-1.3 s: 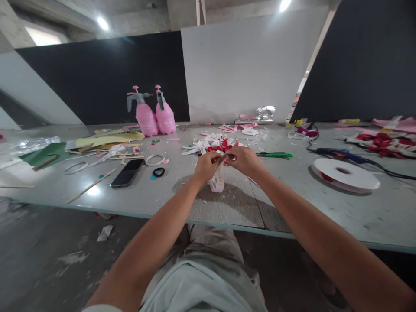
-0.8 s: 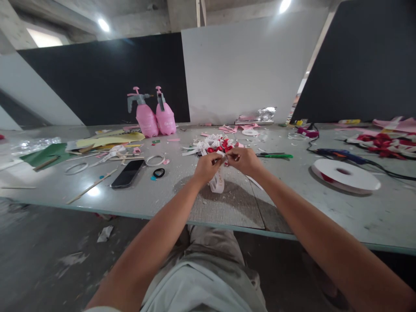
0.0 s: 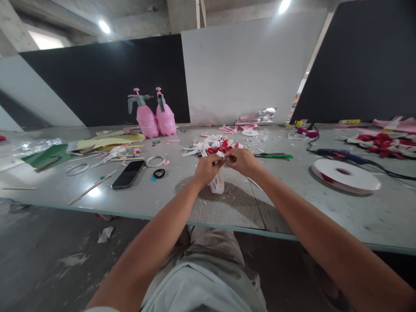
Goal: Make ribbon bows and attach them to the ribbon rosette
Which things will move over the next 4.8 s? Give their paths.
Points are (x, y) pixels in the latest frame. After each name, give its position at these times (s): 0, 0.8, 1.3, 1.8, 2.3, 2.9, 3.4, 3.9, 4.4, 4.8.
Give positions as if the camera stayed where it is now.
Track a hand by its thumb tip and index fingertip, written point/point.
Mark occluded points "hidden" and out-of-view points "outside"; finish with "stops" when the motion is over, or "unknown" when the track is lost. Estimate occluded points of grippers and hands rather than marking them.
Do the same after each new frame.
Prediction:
left hand: (225, 162)/(225, 163) (224, 161)/(225, 162) (225, 161)/(226, 162) (225, 157)/(224, 161) (221, 154)/(220, 159) (220, 153)/(216, 154) (220, 156)/(221, 154) (218, 160)/(220, 158) (208, 150)/(209, 151) (221, 155)/(219, 155)
right hand: (230, 160)/(225, 161) (229, 159)/(226, 160) (229, 160)/(226, 159) (226, 150)/(227, 157) (222, 153)/(225, 158) (220, 157)/(222, 159) (221, 158)/(219, 158) (220, 161)/(219, 163) (221, 158)/(220, 161) (222, 157)/(218, 159)

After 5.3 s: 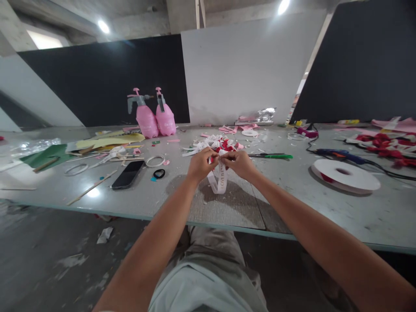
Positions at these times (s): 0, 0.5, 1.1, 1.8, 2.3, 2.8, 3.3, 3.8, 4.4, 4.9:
left hand: (217, 158)/(220, 158) (210, 152)/(210, 154) (224, 158)/(219, 165) (224, 158)/(219, 164) (225, 161)/(222, 167) (224, 159)/(220, 164) (223, 159)/(220, 164) (224, 160)/(223, 164) (227, 160)/(223, 165) (227, 158)/(227, 161)
right hand: (221, 159)/(219, 162) (219, 160)/(218, 163) (220, 155)/(224, 159) (225, 156)/(223, 158) (227, 161)/(225, 163) (230, 158)/(227, 159) (227, 157)/(224, 159) (227, 160)/(225, 161) (228, 148)/(224, 155) (229, 148)/(230, 145)

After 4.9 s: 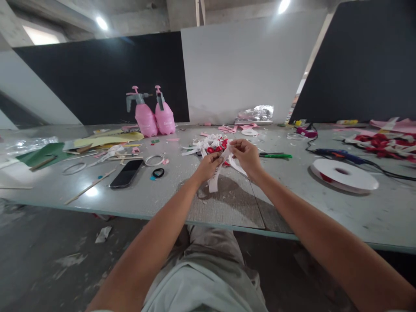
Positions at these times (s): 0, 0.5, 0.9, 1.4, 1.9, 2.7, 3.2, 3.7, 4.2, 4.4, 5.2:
white printed ribbon: (220, 166) (219, 166) (216, 171) (215, 173) (215, 175) (216, 176) (216, 176) (216, 174) (216, 174) (215, 175) (213, 172)
right hand: (229, 147)/(230, 145) (232, 150)/(229, 147) (227, 155)/(224, 156) (228, 158)/(226, 160) (226, 160)/(224, 161) (229, 161)/(224, 161) (227, 161)/(224, 162) (227, 160)/(224, 160) (226, 157)/(223, 158) (226, 160)/(224, 160) (226, 148)/(224, 156)

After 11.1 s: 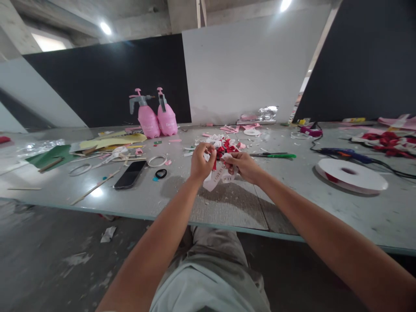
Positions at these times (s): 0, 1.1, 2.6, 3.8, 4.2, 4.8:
left hand: (217, 153)/(215, 152) (221, 162)/(221, 162) (220, 161)/(221, 162) (222, 157)/(222, 158) (222, 161)/(220, 162) (207, 149)/(208, 154)

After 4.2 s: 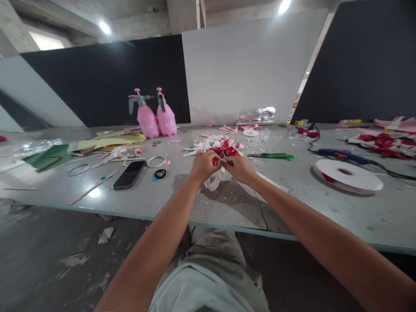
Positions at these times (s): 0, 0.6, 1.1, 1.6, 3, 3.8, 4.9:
left hand: (220, 162)/(219, 163) (205, 149)/(206, 155) (218, 156)/(217, 155) (224, 158)/(223, 157) (222, 165)/(220, 165) (221, 160)/(219, 161) (208, 150)/(209, 153)
right hand: (221, 163)/(226, 170) (223, 159)/(228, 166) (223, 156)/(226, 162) (223, 155)/(232, 161) (221, 164)/(227, 171) (219, 160)/(221, 166) (221, 157)/(226, 163)

